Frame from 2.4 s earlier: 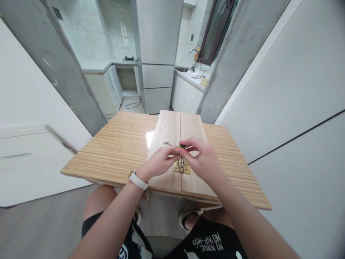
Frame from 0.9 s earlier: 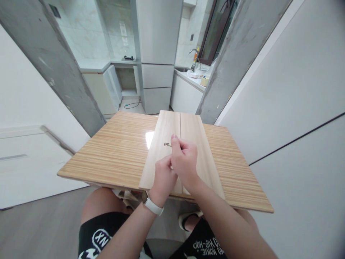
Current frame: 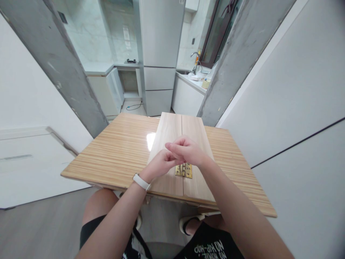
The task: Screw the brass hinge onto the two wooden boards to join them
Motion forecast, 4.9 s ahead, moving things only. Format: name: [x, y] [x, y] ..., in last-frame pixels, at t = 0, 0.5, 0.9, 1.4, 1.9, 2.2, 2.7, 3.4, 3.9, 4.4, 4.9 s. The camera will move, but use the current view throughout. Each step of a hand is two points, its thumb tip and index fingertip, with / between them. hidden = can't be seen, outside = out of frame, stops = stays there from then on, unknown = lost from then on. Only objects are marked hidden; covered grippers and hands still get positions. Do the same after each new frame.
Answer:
left hand: [185, 161]/[185, 163] [179, 167]/[183, 170] [185, 163]/[182, 167] [185, 164]/[185, 165] [177, 169]/[182, 169] [180, 163]/[179, 170] [181, 163]/[181, 167] [178, 168]/[181, 172] [184, 161]/[186, 163] [183, 162]/[186, 164] [181, 163]/[182, 168]
right hand: [166, 145]/[182, 159] [177, 138]/[182, 157] [166, 151]/[173, 161] [165, 143]/[181, 159] [179, 140]/[179, 160] [163, 146]/[173, 160] [159, 147]/[177, 161] [177, 139]/[179, 160] [168, 147]/[184, 160] [179, 133]/[182, 154] [171, 141]/[178, 158]

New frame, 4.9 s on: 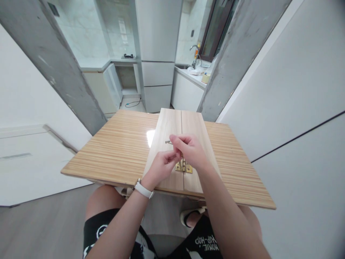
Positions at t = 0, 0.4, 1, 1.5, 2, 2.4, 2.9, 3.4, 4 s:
left hand: [181, 158]/[182, 163] [186, 156]/[188, 157] [180, 162]/[185, 160] [185, 157]/[186, 158] [183, 157]/[184, 158] [179, 162]/[183, 161] [183, 153]/[184, 156] [179, 158]/[180, 158] [179, 157]/[178, 162]
right hand: [170, 135]/[178, 153] [172, 141]/[189, 154] [188, 132]/[184, 152] [172, 144]/[180, 156] [171, 130]/[180, 150] [179, 135]/[180, 155] [173, 138]/[181, 152] [161, 153]/[181, 160] [164, 141]/[180, 156]

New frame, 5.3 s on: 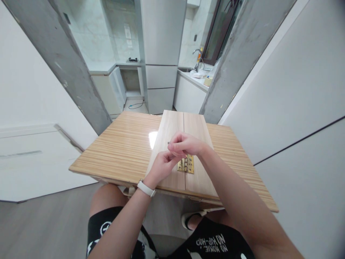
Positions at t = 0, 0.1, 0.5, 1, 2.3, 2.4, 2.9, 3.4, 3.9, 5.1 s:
right hand: [166, 148]/[182, 156] [165, 150]/[180, 157] [165, 142]/[182, 152] [177, 134]/[180, 153] [164, 138]/[181, 152] [166, 135]/[182, 152] [179, 131]/[184, 151] [173, 134]/[181, 151] [170, 135]/[184, 150] [173, 144]/[179, 158]

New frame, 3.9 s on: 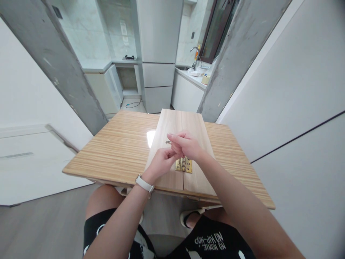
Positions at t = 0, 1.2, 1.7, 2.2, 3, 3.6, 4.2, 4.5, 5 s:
yellow and black screwdriver: hidden [182, 153] hidden hidden [228, 165] [237, 190] [244, 210] [236, 207] [236, 207]
left hand: [184, 155]/[184, 159] [184, 158]/[182, 164] [182, 156]/[180, 162] [182, 157]/[181, 163] [170, 145]/[173, 144] [159, 150]/[159, 151] [175, 164]/[176, 167] [182, 167]/[182, 171] [181, 168]/[182, 170]
right hand: [167, 135]/[182, 150] [170, 145]/[178, 158] [167, 138]/[181, 153] [178, 132]/[183, 152] [211, 154]/[225, 172] [216, 183]/[221, 183] [201, 179]/[201, 171] [195, 179]/[192, 170] [195, 179]/[192, 171]

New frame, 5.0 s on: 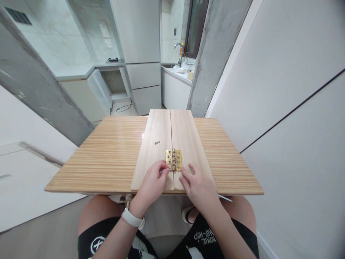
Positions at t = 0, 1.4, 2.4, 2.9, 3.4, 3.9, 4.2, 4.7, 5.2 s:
yellow and black screwdriver: [223, 198] [227, 201] [193, 154] [188, 153] [186, 154] [183, 153] [183, 153] [184, 150] [183, 146]
left hand: [168, 167]/[169, 170] [180, 160]/[186, 156] [180, 163]/[185, 155] stops
right hand: [183, 176]/[181, 169] [185, 179]/[184, 170] [203, 122]/[204, 144] [192, 125]/[197, 144] [189, 129]/[197, 145] [181, 134]/[194, 147] [179, 135]/[194, 147] [180, 123]/[187, 141] [185, 135]/[182, 136]

